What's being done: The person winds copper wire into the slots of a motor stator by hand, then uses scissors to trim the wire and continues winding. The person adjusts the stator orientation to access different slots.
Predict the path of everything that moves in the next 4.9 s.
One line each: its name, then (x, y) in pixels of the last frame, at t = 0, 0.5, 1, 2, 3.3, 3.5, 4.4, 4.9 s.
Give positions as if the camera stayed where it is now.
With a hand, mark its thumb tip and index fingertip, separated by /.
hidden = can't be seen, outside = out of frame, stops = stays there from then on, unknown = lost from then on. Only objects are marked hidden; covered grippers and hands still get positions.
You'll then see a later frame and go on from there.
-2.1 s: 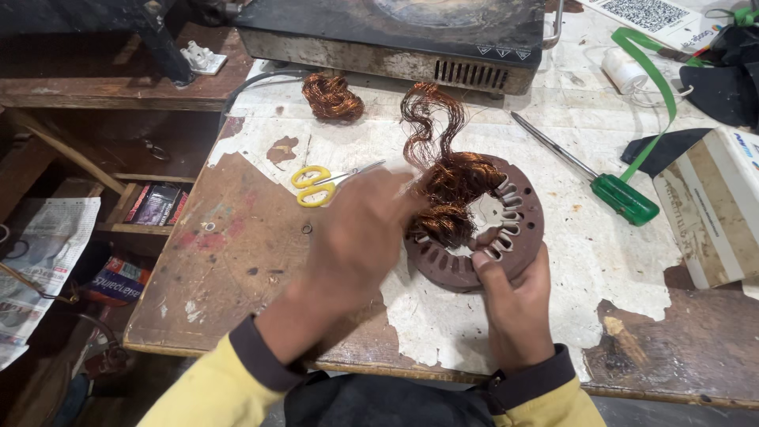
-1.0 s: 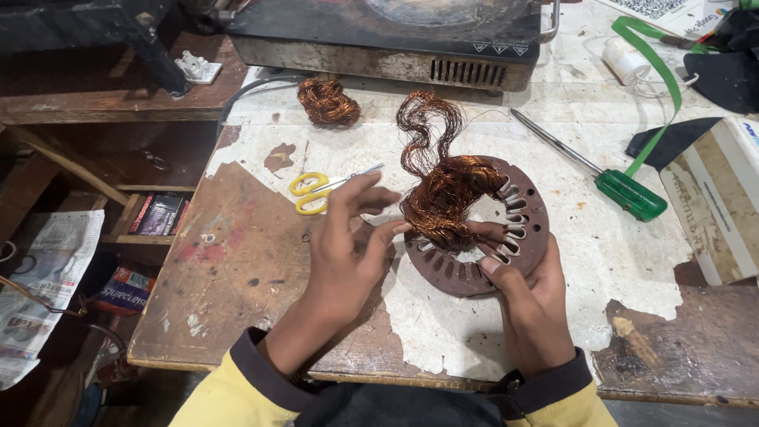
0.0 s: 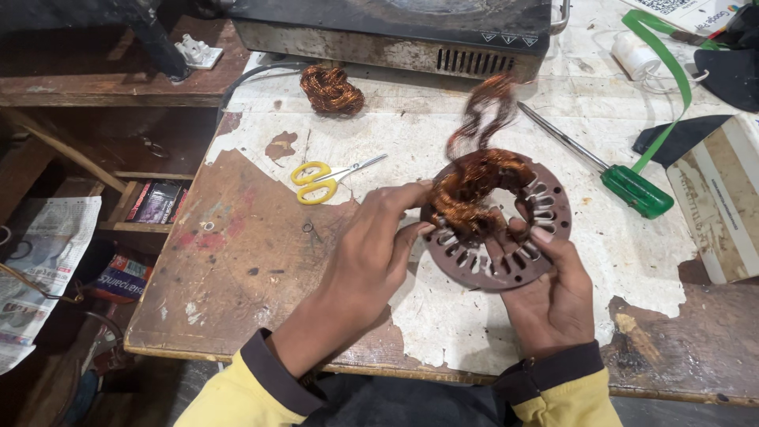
left hand: (420, 226)/(423, 186) (399, 216)/(468, 166) (420, 243)/(468, 210) (453, 257)/(479, 231) (432, 248)/(447, 234) (412, 213)/(393, 188) (458, 262)/(464, 215) (438, 261)/(459, 227)
right hand: (538, 232)/(533, 211) (530, 240)/(521, 199) (533, 242)/(524, 199) (514, 245)/(516, 200) (526, 226)/(506, 188) (525, 224)/(507, 182) (521, 224)/(490, 189) (515, 239)/(493, 204)

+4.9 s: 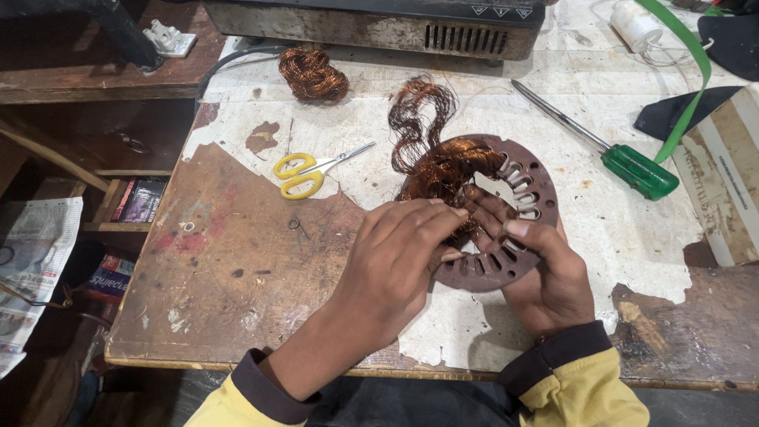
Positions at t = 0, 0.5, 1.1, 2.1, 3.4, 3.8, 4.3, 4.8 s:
left hand: (435, 249)/(455, 214) (449, 250)/(460, 219) (444, 245)/(461, 218) (440, 246)/(458, 214) (433, 253)/(460, 227) (417, 244)/(456, 205) (512, 289)/(552, 183) (493, 301)/(512, 220)
right hand: (512, 224)/(490, 188) (521, 229)/(493, 204) (524, 231)/(495, 192) (523, 234)/(509, 193) (526, 236)/(506, 194) (519, 236)/(499, 203) (529, 232)/(513, 200) (522, 244)/(504, 218)

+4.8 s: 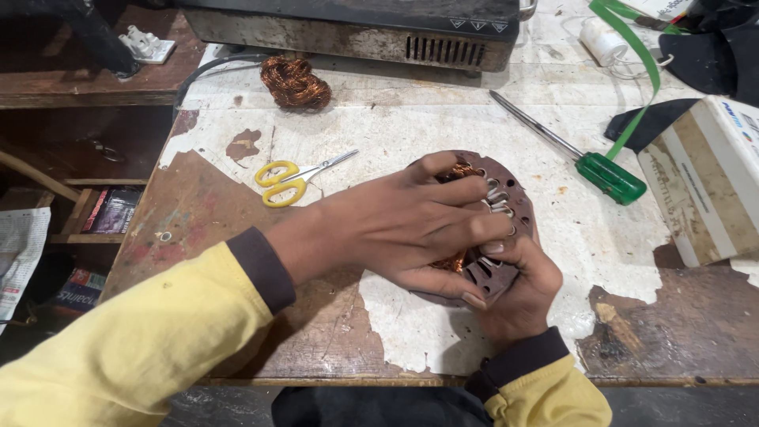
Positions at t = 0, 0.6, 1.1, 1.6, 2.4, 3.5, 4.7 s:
round motor stator with copper windings: (468, 227) (462, 226) (469, 226) (472, 218) (465, 188) (469, 194) (446, 211)
left hand: (476, 306)/(493, 226) (468, 267)/(493, 181) (474, 289)/(462, 194) (421, 169)/(427, 152) (354, 82)/(354, 63) (444, 196)/(495, 138) (429, 229)/(398, 190)
right hand: (503, 249)/(485, 224) (505, 241)/(486, 197) (510, 248)/(499, 189) (519, 230)/(499, 185) (513, 190)/(498, 172) (511, 198)/(498, 164) (488, 215)/(474, 174)

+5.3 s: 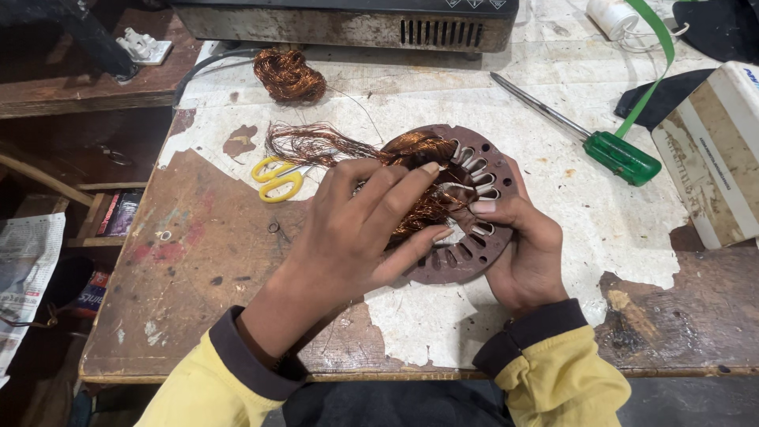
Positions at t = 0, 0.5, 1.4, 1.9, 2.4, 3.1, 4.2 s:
round motor stator with copper windings: (447, 204) (446, 206) (438, 219) (442, 230) (441, 224) (444, 215) (436, 232)
left hand: (441, 233)/(425, 168) (430, 237)/(419, 174) (407, 276)/(404, 273) (389, 293)/(401, 305) (373, 288)/(345, 272) (352, 223)/(361, 199) (395, 300)/(374, 312)
right hand: (490, 210)/(472, 169) (487, 214)/(463, 168) (493, 232)/(465, 163) (487, 270)/(467, 161) (492, 254)/(473, 157) (484, 239)/(475, 146) (473, 281)/(476, 168)

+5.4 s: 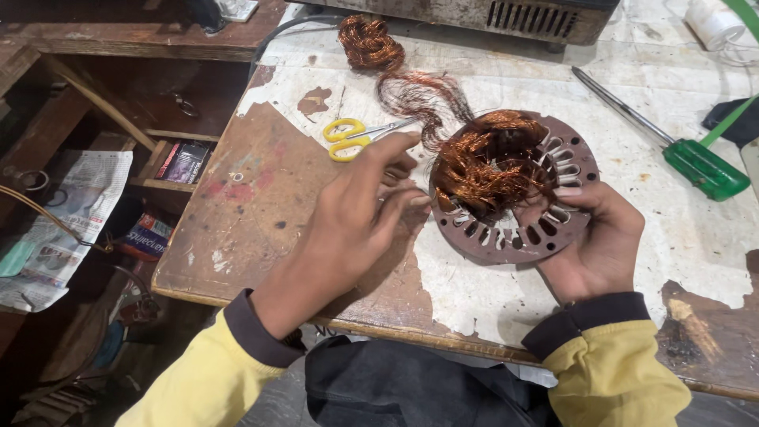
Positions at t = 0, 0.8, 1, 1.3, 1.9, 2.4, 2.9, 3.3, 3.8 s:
round motor stator with copper windings: (514, 187) (515, 191) (514, 191) (515, 193) (519, 194) (517, 193) (514, 195) (499, 192) (502, 192)
left hand: (409, 188)/(408, 135) (434, 195)/(447, 163) (418, 202)/(439, 175) (433, 198)/(474, 196) (429, 251)/(558, 215) (449, 244)/(535, 212) (436, 246)/(551, 210) (420, 249)/(460, 232) (432, 271)/(490, 213)
right hand: (568, 190)/(553, 152) (577, 184)/(552, 153) (575, 190)/(550, 155) (574, 192)/(551, 159) (581, 202)/(561, 174) (577, 196)/(553, 165) (570, 199)/(544, 167) (558, 198)/(531, 156) (557, 200)/(536, 160)

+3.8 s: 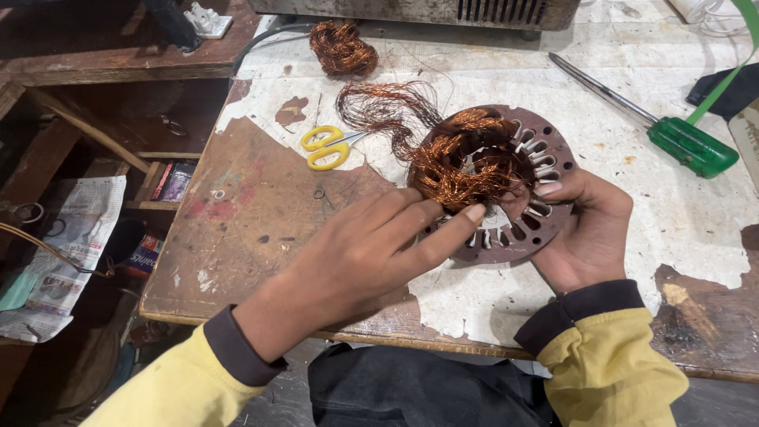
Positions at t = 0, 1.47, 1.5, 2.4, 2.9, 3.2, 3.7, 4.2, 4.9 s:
yellow-handled scissors: (344, 141) (344, 141) (344, 141) (344, 141) (344, 141) (344, 141) (344, 141) (344, 141) (333, 162)
left hand: (429, 269)/(478, 207) (447, 231)/(500, 162) (447, 232)/(502, 161) (453, 238)/(520, 201) (455, 238)/(486, 251) (435, 211)/(435, 208) (387, 234)/(399, 172) (339, 165)/(334, 123) (335, 182)/(313, 127)
right hand: (551, 187)/(527, 149) (563, 180)/(538, 141) (562, 180)/(536, 140) (560, 179)/(547, 156) (558, 181)/(537, 138) (553, 182)/(528, 133) (551, 181)/(527, 134) (553, 189)/(538, 130) (558, 196)/(542, 122)

